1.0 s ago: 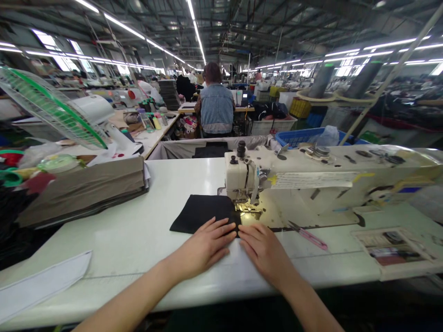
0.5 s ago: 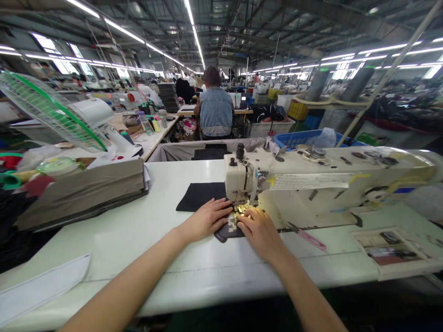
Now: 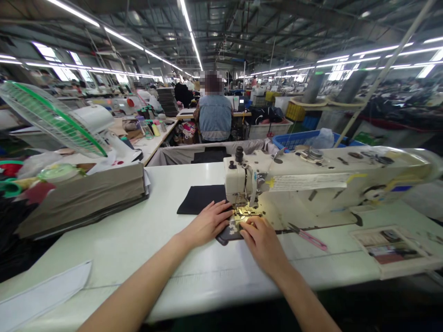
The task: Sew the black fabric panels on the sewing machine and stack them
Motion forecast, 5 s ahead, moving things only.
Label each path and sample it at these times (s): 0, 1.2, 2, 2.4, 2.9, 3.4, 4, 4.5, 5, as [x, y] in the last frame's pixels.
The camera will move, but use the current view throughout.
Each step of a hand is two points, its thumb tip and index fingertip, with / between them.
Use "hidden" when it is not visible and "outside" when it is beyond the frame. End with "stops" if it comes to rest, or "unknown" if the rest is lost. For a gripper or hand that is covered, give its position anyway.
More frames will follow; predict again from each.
black fabric panel: [205, 200] [198, 205] [211, 239] [209, 240] [209, 235] [209, 234] [206, 205] [204, 199] [204, 201]
left hand: [228, 222]/[236, 214] [199, 205]/[204, 199] [213, 252]/[221, 229] [233, 241]/[240, 224] [233, 238]/[239, 221] [230, 266]/[246, 253] [226, 228]/[236, 222] [226, 219]/[235, 212] [225, 223]/[233, 213]
right hand: [244, 231]/[239, 226] [251, 232]/[246, 232] [234, 243]/[228, 229] [241, 242]/[237, 231] [241, 238]/[236, 226] [248, 262]/[241, 248] [240, 226]/[236, 223] [243, 235]/[239, 224] [243, 238]/[239, 227]

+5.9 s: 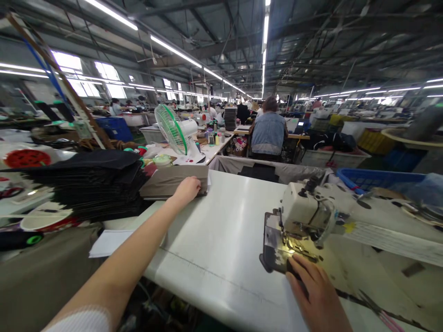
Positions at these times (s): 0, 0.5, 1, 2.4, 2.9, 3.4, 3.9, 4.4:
black fabric panel with tan backing: [174, 180] [177, 179] [261, 265] [260, 266] [260, 266] [256, 268] [255, 267] [266, 272]
left hand: [202, 185]/[201, 188] [194, 178]/[193, 182] [249, 322]/[256, 329] [237, 243]/[233, 248] [238, 243]/[235, 246] [230, 236]/[228, 243] [232, 239]/[237, 236] [257, 272]/[261, 247]
right hand: [288, 275]/[287, 258] [289, 274]/[288, 258] outside/[272, 281] [288, 266]/[281, 259] [289, 264]/[282, 259] [288, 266]/[282, 263] [288, 268]/[275, 257] [286, 282]/[279, 262]

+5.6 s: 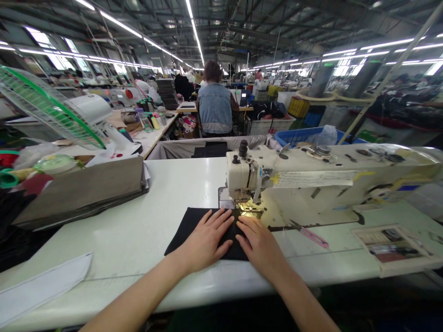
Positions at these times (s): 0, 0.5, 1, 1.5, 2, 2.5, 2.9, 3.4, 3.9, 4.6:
black fabric panel with tan backing: [206, 233] [209, 231] [207, 235] [207, 230] [208, 229] [209, 227] [208, 212] [205, 195] [205, 195] [209, 195]
left hand: [230, 242]/[236, 219] [230, 240]/[238, 216] [233, 240]/[240, 220] [234, 237]/[238, 216] [234, 236]/[239, 215] [228, 268]/[247, 252] [230, 248]/[241, 234] [228, 219]/[236, 211] [228, 218]/[235, 210] [198, 200]/[201, 197]
right hand: [240, 235]/[235, 223] [241, 232]/[236, 222] [242, 235]/[235, 224] [241, 232]/[235, 221] [241, 230]/[234, 220] [249, 260]/[240, 245] [244, 237]/[238, 230] [242, 222]/[239, 217] [245, 229]/[240, 223] [251, 234]/[246, 228]

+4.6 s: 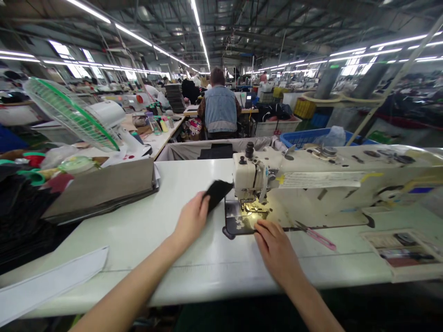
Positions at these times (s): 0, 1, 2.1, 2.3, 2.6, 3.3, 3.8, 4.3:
black fabric panel with tan backing: [216, 194] [217, 238] [215, 226] [216, 224] [214, 207] [211, 194] [210, 195] [212, 158]
left hand: [206, 199]/[208, 195] [237, 243]/[240, 220] [235, 259]/[252, 247] [238, 265]/[251, 248] [235, 240]/[246, 228] [235, 218]/[242, 208] [233, 221]/[240, 208] [209, 214]/[206, 195]
right hand: [257, 233]/[252, 226] [247, 238]/[241, 225] [252, 254]/[245, 239] [254, 256]/[246, 244] [249, 232]/[244, 227] [250, 233]/[246, 221] [251, 234]/[246, 223] [250, 238]/[247, 226]

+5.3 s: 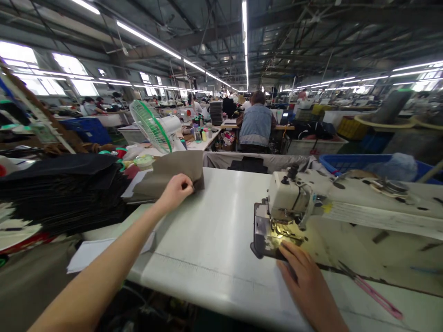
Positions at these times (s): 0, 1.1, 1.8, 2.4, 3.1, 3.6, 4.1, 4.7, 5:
black fabric panel with tan backing: [174, 174] [250, 258] [246, 258] [247, 258] [246, 262] [247, 262] [244, 262] [244, 241] [244, 239]
left hand: [191, 190]/[191, 193] [233, 243]/[230, 246] [225, 242]/[223, 244] [227, 242]/[223, 246] [219, 235]/[218, 242] [220, 235]/[221, 232] [249, 266]/[248, 239] [269, 261]/[276, 238] [270, 261]/[276, 237]
right hand: [281, 263]/[277, 246] [280, 260]/[280, 242] [276, 257]/[270, 253] [276, 257]/[271, 255] [276, 260]/[271, 259] [277, 261]/[268, 256] [270, 270]/[263, 250] [279, 255]/[272, 241] [279, 255]/[272, 241]

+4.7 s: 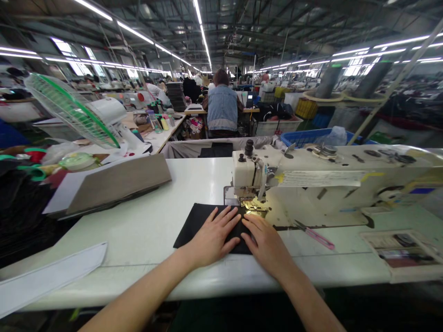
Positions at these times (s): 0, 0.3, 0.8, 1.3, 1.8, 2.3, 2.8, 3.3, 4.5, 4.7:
black fabric panel with tan backing: [213, 228] [213, 226] [212, 224] [212, 205] [210, 192] [210, 193] [206, 198] [207, 207] [217, 227] [216, 227]
left hand: [238, 240]/[243, 217] [238, 239]/[243, 216] [234, 250]/[247, 236] [235, 237]/[245, 226] [234, 216]/[242, 206] [234, 216]/[241, 206] [222, 214]/[227, 203] [191, 198]/[192, 178] [238, 235]/[243, 213] [238, 234]/[243, 212]
right hand: [246, 232]/[240, 221] [246, 231]/[240, 221] [250, 246]/[243, 233] [247, 230]/[242, 225] [248, 225]/[244, 217] [249, 231]/[245, 220] [258, 228]/[255, 223] [258, 227]/[254, 223] [249, 234]/[242, 222] [250, 232]/[242, 222]

